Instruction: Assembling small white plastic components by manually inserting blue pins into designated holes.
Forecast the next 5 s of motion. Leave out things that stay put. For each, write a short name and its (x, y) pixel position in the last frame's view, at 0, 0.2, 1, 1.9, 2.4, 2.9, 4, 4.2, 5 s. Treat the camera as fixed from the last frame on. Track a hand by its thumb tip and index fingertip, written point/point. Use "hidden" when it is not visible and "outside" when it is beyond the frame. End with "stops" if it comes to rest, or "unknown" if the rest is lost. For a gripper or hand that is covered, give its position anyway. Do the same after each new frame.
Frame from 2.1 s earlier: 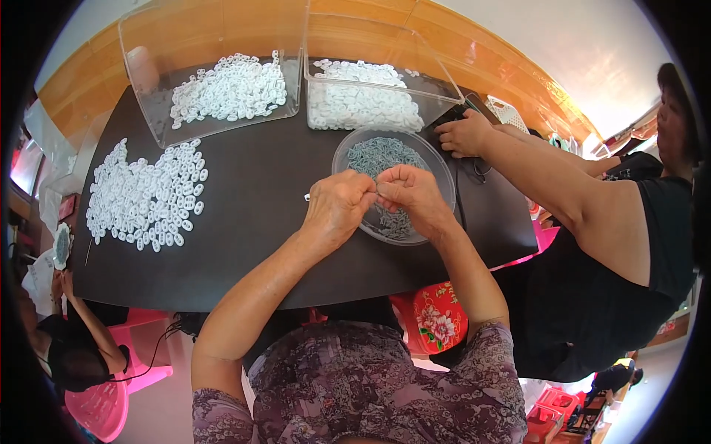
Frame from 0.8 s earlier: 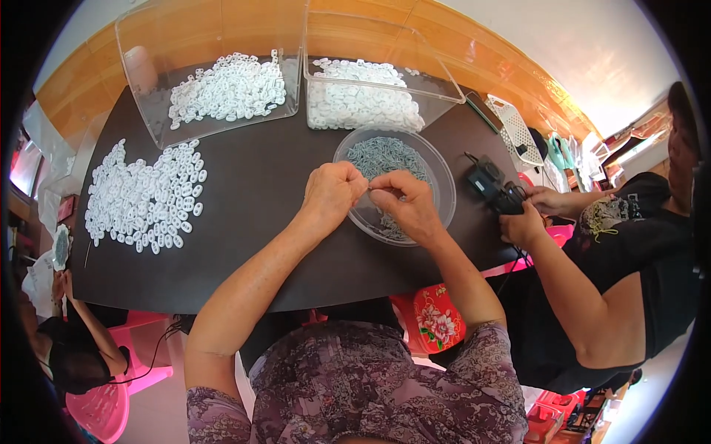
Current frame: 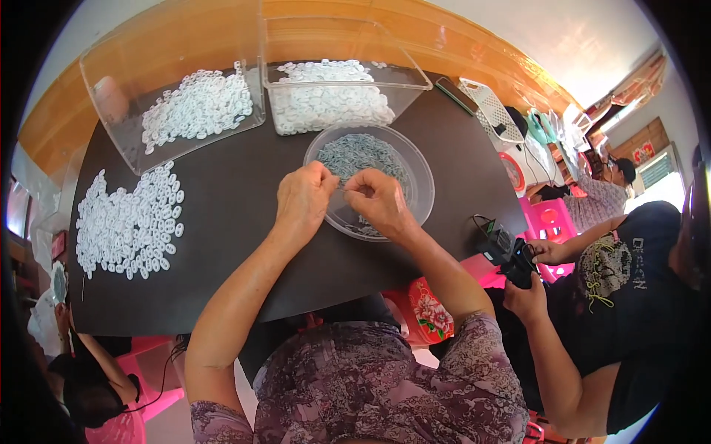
small white two-hole plastic insert: hidden hidden hidden (312, 255) (301, 270) (290, 273) (280, 278) (279, 278) (273, 277)
blue pin: (342, 185) (348, 189) (357, 212) (323, 254) (309, 266) (297, 271) (289, 277) (288, 277) (278, 277)
left hand: (335, 179)/(326, 185) (335, 183)/(329, 187) (349, 208)/(347, 216) (312, 253)/(314, 249) (293, 266)/(297, 257) (287, 271)/(288, 267) (279, 279)/(282, 272) (278, 279)/(281, 272) (270, 278)/(273, 275)
right hand: (349, 195)/(352, 191) (355, 198)/(357, 193) (359, 219)/(365, 216) (336, 255)/(333, 249) (321, 266)/(317, 259) (306, 270)/(302, 267) (298, 279)/(294, 274) (297, 279)/(293, 274) (284, 278)/(280, 274)

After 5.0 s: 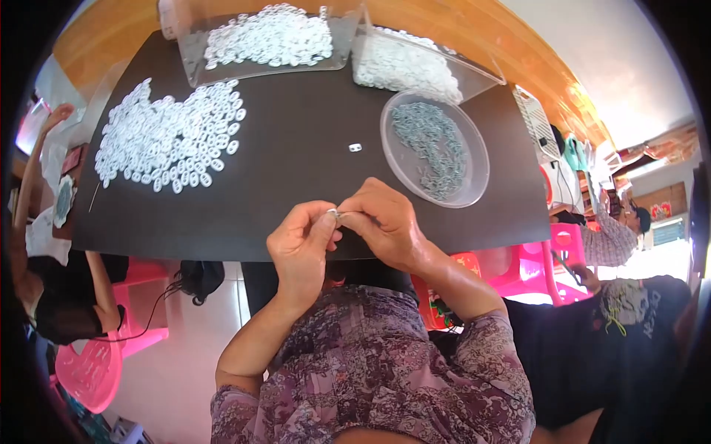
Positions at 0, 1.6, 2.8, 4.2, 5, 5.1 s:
small white two-hole plastic insert: (333, 213) (243, 215) (266, 214) (286, 225) stops
blue pin: (339, 214) (249, 211) (274, 211) (293, 222) stops
white oval plastic shell: (232, 147) (249, 154) (285, 212) (297, 212) (294, 216) (293, 220)
left hand: (330, 214)/(333, 211) (240, 215)/(244, 209) (266, 217)/(268, 205) (291, 231)/(287, 215) stops
right hand: (345, 216)/(343, 211) (258, 151)/(253, 145) (292, 212)/(283, 205) (305, 210)/(295, 200) (302, 214)/(293, 205) (302, 216)/(294, 208)

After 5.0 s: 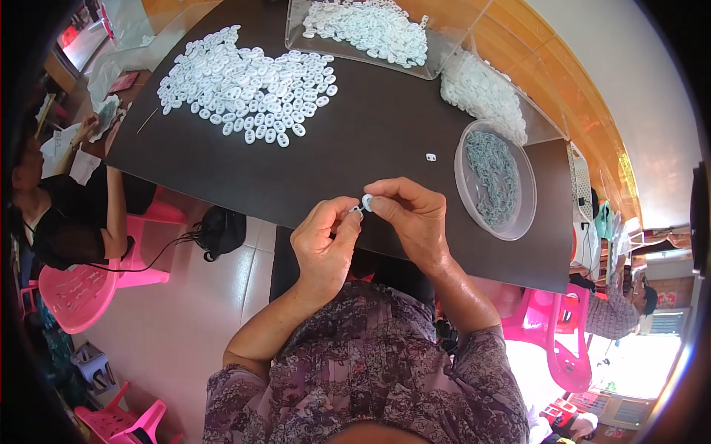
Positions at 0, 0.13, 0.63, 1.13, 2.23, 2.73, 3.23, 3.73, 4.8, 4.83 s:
small white two-hole plastic insert: (354, 210) (355, 210) (363, 211) (364, 212) (371, 219) (370, 222) (374, 233) (371, 235) hidden hidden
white oval plastic shell: (368, 202) (365, 205) (368, 208) (370, 209) (375, 217) (373, 220) (376, 232) (373, 234) hidden hidden
left hand: (354, 216)/(355, 204) (356, 216)/(356, 203) (365, 216)/(367, 193) (367, 217)/(368, 193) (366, 220)/(370, 201) (365, 224)/(368, 206) (367, 235)/(369, 217) (364, 236)/(364, 224) (417, 155)/(423, 151) (420, 153)/(426, 150)
right hand: (374, 203)/(368, 192) (373, 205)/(368, 195) (378, 208)/(375, 200) (380, 208)/(375, 202) (376, 232)/(379, 210) (372, 229)/(379, 211) (368, 243)/(383, 220) (367, 238)/(378, 223) (523, 94)/(526, 87) (516, 100)/(519, 93)

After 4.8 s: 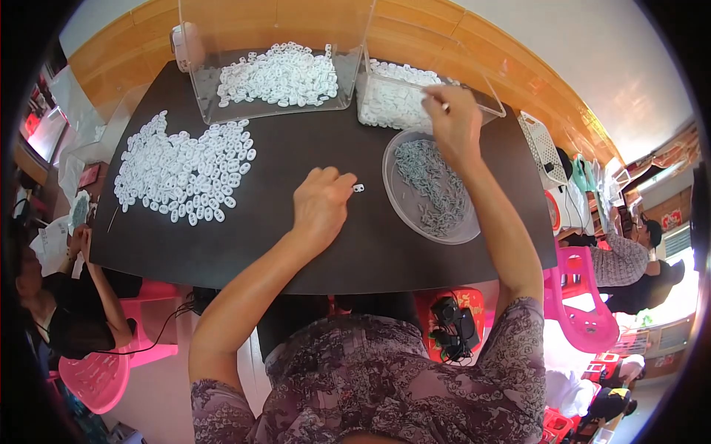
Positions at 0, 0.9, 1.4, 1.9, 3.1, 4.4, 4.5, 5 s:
small white two-hole plastic insert: (359, 188) (341, 215) (353, 224) (340, 245) (356, 286) stops
left hand: (346, 187)/(350, 183) (339, 219)/(339, 213) (358, 225)/(356, 224) (344, 247)/(340, 240) (352, 285)/(347, 276) stops
right hand: (428, 99)/(430, 90) (410, 195)/(410, 196) (407, 212)/(409, 210) (364, 249)/(367, 251) (367, 281)/(374, 279) (362, 288)/(371, 286) (364, 289)/(372, 286) (372, 285)/(379, 284)

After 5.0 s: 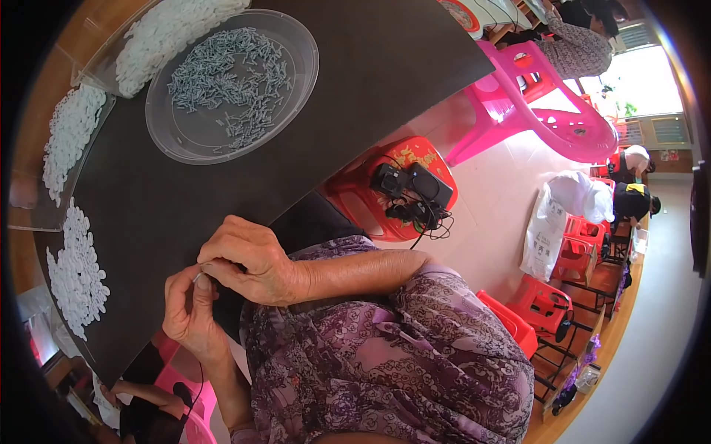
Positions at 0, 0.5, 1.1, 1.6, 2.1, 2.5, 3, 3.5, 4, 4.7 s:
small white two-hole plastic insert: (200, 274) (203, 265) (196, 270) (192, 278) (193, 281) (175, 281) (165, 285) (136, 316) (133, 317) (147, 293)
blue pin: hidden (204, 261) (203, 270) (202, 274) (191, 275) (182, 275) (156, 294) (136, 311) (134, 312) (146, 285)
white oval plastic shell: (102, 275) (102, 275) (102, 275) (102, 275) (102, 275) (102, 275) (102, 275) (102, 275) (113, 265) (137, 275)
left hand: (204, 275)/(198, 266) (200, 268)/(196, 257) (193, 273)/(193, 266) (193, 282)/(192, 273) (195, 283)/(195, 279) (176, 283)/(174, 275) (167, 288)/(166, 280) (136, 318)/(134, 310) (134, 321)/(128, 310) (149, 295)/(142, 283)
right hand: (212, 261)/(208, 260) (215, 256)/(210, 251) (215, 263)/(205, 263) (211, 270)/(201, 268) (203, 272)/(196, 273) (188, 273)/(182, 270) (170, 277)/(165, 281) (106, 259)/(103, 253) (119, 257)/(116, 251) (143, 261)/(141, 259)

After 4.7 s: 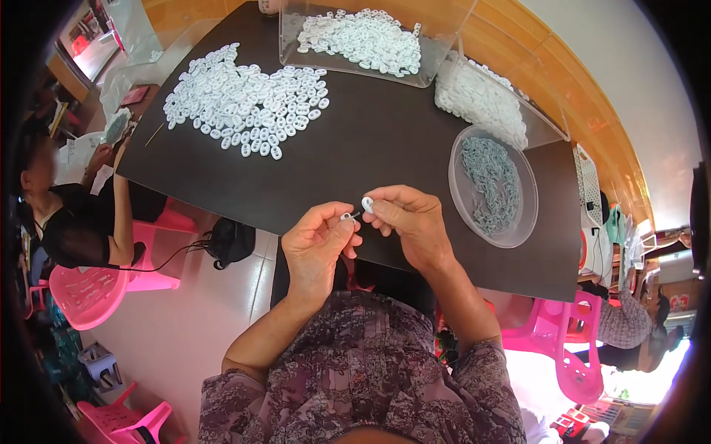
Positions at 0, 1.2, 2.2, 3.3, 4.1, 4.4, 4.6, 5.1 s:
small white two-hole plastic insert: (347, 218) (353, 221) (364, 226) (358, 233) (363, 239) (361, 241) stops
white oval plastic shell: (368, 204) (357, 217) (365, 223) (359, 230) (365, 236) (362, 238) stops
left hand: (349, 221)/(351, 207) (358, 227)/(356, 207) (358, 230)/(359, 207) (350, 234)/(353, 216) (354, 241)/(359, 220) (353, 243)/(357, 225) (351, 243)/(356, 228) (351, 246)/(355, 231)
right hand: (377, 203)/(369, 197) (368, 221)/(365, 212) (369, 237)/(371, 212) (356, 246)/(364, 219) (358, 248)/(372, 226) (356, 249)/(368, 228) (354, 250)/(367, 230) (353, 249)/(365, 233)

